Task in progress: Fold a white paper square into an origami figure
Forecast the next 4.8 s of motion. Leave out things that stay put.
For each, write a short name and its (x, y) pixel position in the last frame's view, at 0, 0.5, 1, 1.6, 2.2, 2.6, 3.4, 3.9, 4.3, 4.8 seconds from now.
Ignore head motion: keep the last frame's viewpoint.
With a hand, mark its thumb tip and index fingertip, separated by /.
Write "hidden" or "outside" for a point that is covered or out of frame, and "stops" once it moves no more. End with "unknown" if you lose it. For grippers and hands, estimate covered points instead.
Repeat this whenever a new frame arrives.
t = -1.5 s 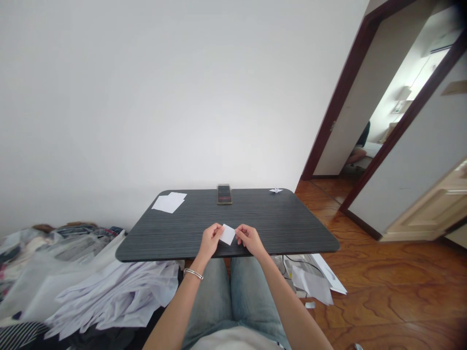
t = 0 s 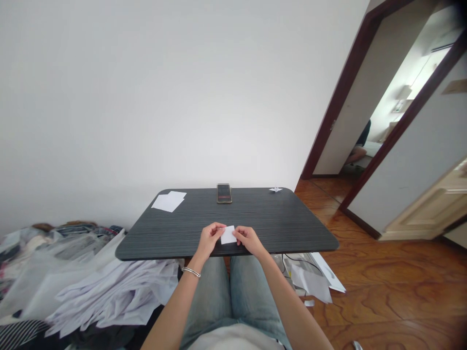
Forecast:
right hand: (232, 233)/(235, 240) (237, 227)/(237, 233) (236, 233)/(232, 228) (237, 232)/(236, 230) (237, 229)/(234, 229) (236, 234)/(234, 231) (235, 236)/(236, 234) (234, 233)/(237, 235) (237, 228)/(239, 233) (240, 230)/(241, 237)

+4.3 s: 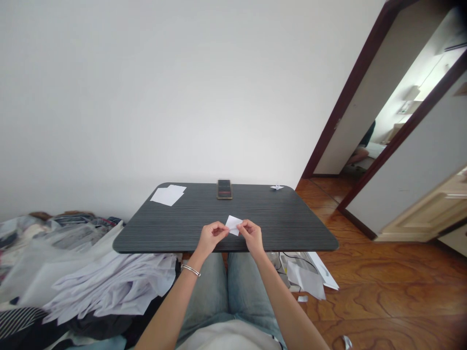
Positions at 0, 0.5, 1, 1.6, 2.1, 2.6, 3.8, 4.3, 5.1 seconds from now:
folded white paper square: (233, 225) (235, 226) (239, 230) (238, 231) (239, 229) (235, 234) (238, 230) stops
left hand: (230, 232)/(228, 232) (229, 232)/(226, 234) (236, 237)/(228, 226) (236, 236)/(231, 232) (225, 240)/(227, 233) (224, 241)/(226, 247) (233, 235)/(225, 241) (235, 234)/(228, 235) (235, 236)/(229, 240)
right hand: (237, 225)/(239, 230) (241, 227)/(242, 234) (245, 233)/(248, 245) (245, 236)/(247, 245) (247, 235)/(246, 241) (245, 237)/(245, 244) (244, 233)/(248, 245) stops

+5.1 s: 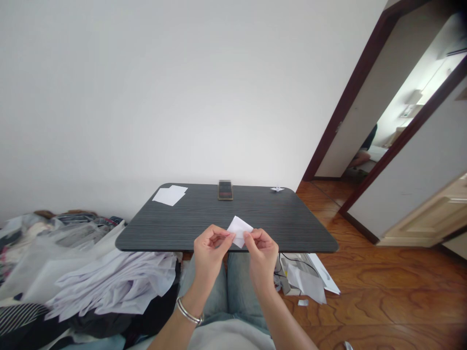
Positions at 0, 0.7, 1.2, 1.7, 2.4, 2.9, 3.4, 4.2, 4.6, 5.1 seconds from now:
left hand: (235, 234)/(230, 238) (232, 232)/(226, 235) (231, 231)/(225, 230) (229, 229)/(225, 230) (230, 230)/(227, 231) (232, 233)/(228, 233) (233, 231)/(227, 232) (231, 230)/(223, 230) stops
right hand: (245, 232)/(248, 243) (241, 233)/(243, 241) (242, 231)/(242, 239) (242, 231)/(241, 238) (243, 233)/(244, 238) (244, 233)/(247, 242) (244, 233)/(250, 238) (240, 233)/(243, 234) (239, 233)/(241, 236) (240, 233)/(244, 238)

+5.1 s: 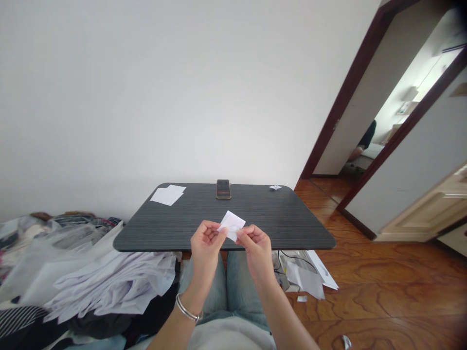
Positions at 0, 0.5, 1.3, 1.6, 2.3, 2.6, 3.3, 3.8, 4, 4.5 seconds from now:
left hand: (228, 228)/(220, 229) (228, 228)/(220, 228) (226, 227)/(224, 225) (223, 225)/(223, 222) (221, 226)/(222, 220) (228, 228)/(221, 220) (227, 228)/(219, 217) (226, 228)/(218, 218) (230, 231)/(221, 219) (227, 229)/(217, 217)
right hand: (238, 231)/(242, 236) (238, 231)/(246, 231) (236, 229)/(233, 233) (236, 230)/(234, 233) (236, 230)/(234, 233) (235, 230)/(233, 238) (232, 231)/(230, 238) (232, 231)/(229, 235) stops

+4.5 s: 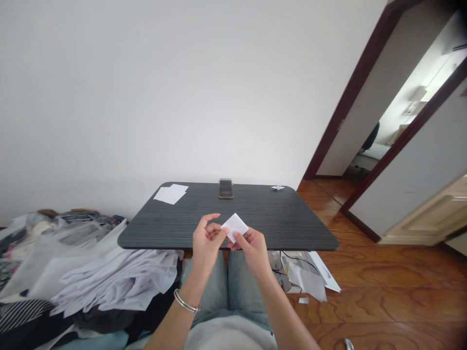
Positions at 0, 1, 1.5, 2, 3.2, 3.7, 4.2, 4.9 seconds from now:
folded white paper square: (235, 227) (232, 227) (235, 229) (232, 231) (232, 233) (232, 239) (230, 234) (234, 237)
left hand: (230, 228)/(219, 216) (225, 224)/(215, 207) (227, 225)/(220, 209) (229, 232)/(218, 209) (230, 231)/(226, 212) (232, 237)/(230, 214) (227, 227)/(222, 210) (231, 234)/(232, 219)
right hand: (231, 232)/(229, 233) (236, 234)/(231, 237) (236, 231)/(235, 238) (235, 233)/(235, 241) (235, 233)/(232, 241) (238, 231)/(241, 228) (244, 231)/(239, 230) (241, 247)/(240, 244)

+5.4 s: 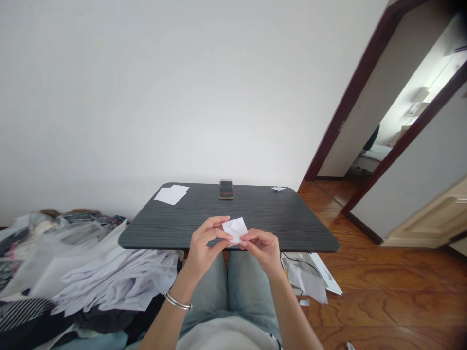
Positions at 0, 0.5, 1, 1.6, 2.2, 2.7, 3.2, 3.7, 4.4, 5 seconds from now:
left hand: (231, 239)/(233, 241) (232, 234)/(227, 237) (231, 232)/(230, 235) (229, 230)/(226, 236) (229, 230)/(225, 238) (234, 233)/(229, 237) (232, 230)/(225, 238) (234, 230)/(225, 238) (230, 228)/(223, 237) (229, 229)/(224, 238)
right hand: (240, 242)/(240, 242) (238, 238)/(238, 243) (238, 235)/(239, 240) stops

